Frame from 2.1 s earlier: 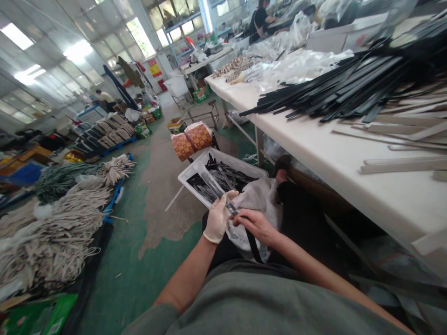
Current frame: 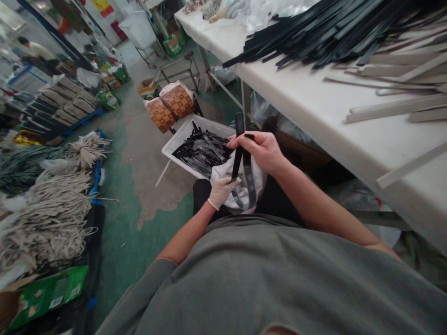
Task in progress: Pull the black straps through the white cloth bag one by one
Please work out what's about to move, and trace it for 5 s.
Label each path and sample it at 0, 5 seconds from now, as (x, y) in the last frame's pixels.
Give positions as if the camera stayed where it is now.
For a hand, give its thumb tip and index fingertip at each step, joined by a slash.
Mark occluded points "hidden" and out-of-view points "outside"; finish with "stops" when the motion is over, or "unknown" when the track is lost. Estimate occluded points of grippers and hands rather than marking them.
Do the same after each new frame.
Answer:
left hand: (238, 181)/(237, 180) (244, 151)/(242, 126)

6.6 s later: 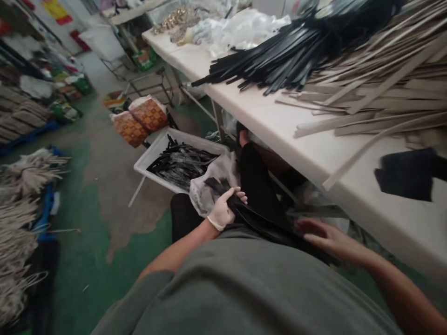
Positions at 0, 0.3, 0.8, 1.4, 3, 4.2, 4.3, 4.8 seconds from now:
bunch of black straps: (262, 224) (245, 203) (239, 196) (247, 191) (253, 179) (253, 196) (253, 198) (230, 201)
left hand: (234, 189)/(238, 189) (250, 200)/(255, 202) (218, 188)/(225, 197) (217, 184)/(221, 189) (225, 187)/(224, 187) (201, 204)/(200, 206) (200, 202)/(200, 205) (216, 214)/(218, 216)
right hand: (304, 236)/(299, 227) (243, 183)/(236, 197) (222, 188)/(226, 193) (234, 175)/(237, 180) (245, 170)/(245, 175) (241, 183)/(241, 186) (240, 183)/(241, 186) (212, 197)/(211, 199)

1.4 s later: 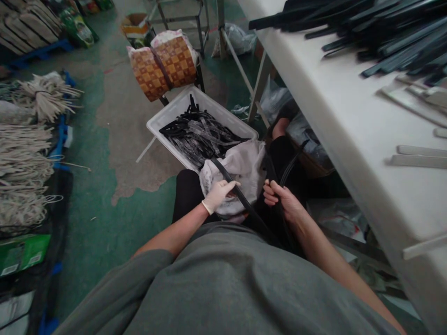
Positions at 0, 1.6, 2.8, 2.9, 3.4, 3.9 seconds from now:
bunch of black straps: (276, 205) (289, 194) (282, 215) (281, 217) (255, 217) (277, 205)
white cloth bag: (234, 177) (234, 177) (233, 180) (234, 181) (232, 185) (232, 185)
left hand: (239, 182)/(241, 187) (242, 181)/(240, 180) (212, 192)/(210, 194) (212, 191)/(210, 194) (233, 225)/(233, 224) outside
right hand: (267, 182)/(266, 187) (282, 180)/(278, 184) (272, 194)/(271, 197) (272, 194)/(271, 198) (235, 205)/(232, 205) (262, 197)/(261, 203)

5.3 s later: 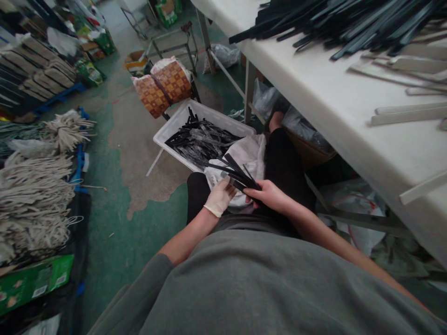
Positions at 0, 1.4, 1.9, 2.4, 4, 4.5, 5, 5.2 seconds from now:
bunch of black straps: (251, 188) (251, 179) (244, 173) (237, 168) (234, 180) (236, 184) (236, 182) (233, 179)
clear plastic sleeve: (227, 181) hidden hidden (206, 162) (216, 160) (216, 165) (216, 171) (219, 171)
black strap: hidden (240, 186) (231, 177) (221, 167) (225, 168) (225, 173) stops
right hand: (245, 193)/(250, 198) (241, 175)/(241, 181) unknown

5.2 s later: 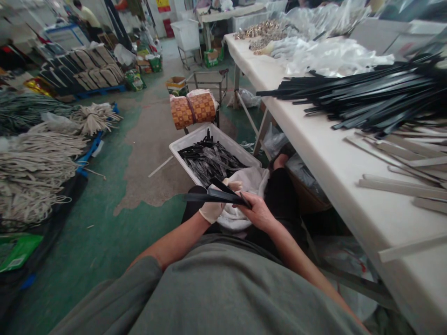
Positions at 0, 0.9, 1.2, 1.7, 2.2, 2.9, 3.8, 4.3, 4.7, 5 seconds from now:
bunch of black straps: (236, 198) (304, 194) (290, 198) (293, 198) (302, 208) (297, 213) (259, 202) (285, 201) (291, 220) (268, 226)
clear plastic sleeve: (226, 188) (228, 164) (199, 88) hidden hidden hidden hidden hidden hidden hidden
black strap: (229, 191) (226, 162) (189, 66) hidden hidden hidden hidden hidden hidden hidden
clear plastic sleeve: hidden hidden hidden hidden hidden hidden hidden (229, 163) (226, 182) (229, 196)
left hand: (233, 182)/(238, 185) (178, 95)/(190, 109) outside/(142, 10) (225, 162)/(224, 164) (227, 206)/(223, 206) (253, 207)/(254, 208) (238, 219)/(236, 204) (220, 130)/(235, 132) (229, 177)/(232, 181) (232, 188)/(235, 193)
right hand: (235, 204)/(234, 207) (288, 192)/(283, 193) (282, 199)/(279, 199) (283, 196)/(278, 198) (288, 203)/(283, 210) (284, 205)/(282, 209) (244, 202)/(241, 205) (273, 193)/(268, 199) (279, 218)/(274, 229) (265, 229)/(266, 240)

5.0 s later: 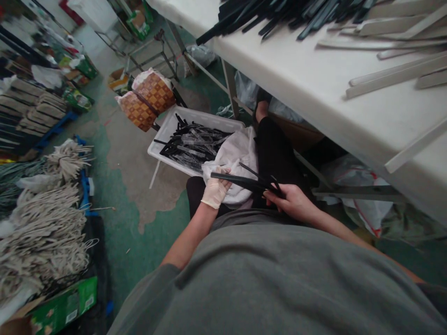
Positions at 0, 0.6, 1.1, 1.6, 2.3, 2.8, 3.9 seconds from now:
bunch of black straps: (265, 189) (261, 185) (251, 178) (242, 169) (232, 172) (230, 169) (232, 176)
clear plastic sleeve: (219, 177) (220, 177) (223, 173) (207, 168) (203, 155) (200, 159) (201, 147)
left hand: (218, 167)/(223, 171) (221, 167)/(226, 171) (237, 173)/(239, 177) (238, 174)/(245, 178) (214, 156)/(219, 156) (210, 161)/(215, 163) (204, 152)/(208, 155)
right hand: (263, 194)/(269, 202) (260, 193)/(267, 200) (245, 182)/(253, 191) (240, 176)/(249, 183) (225, 179)/(231, 183) (228, 176)/(235, 183) (228, 181)/(230, 186)

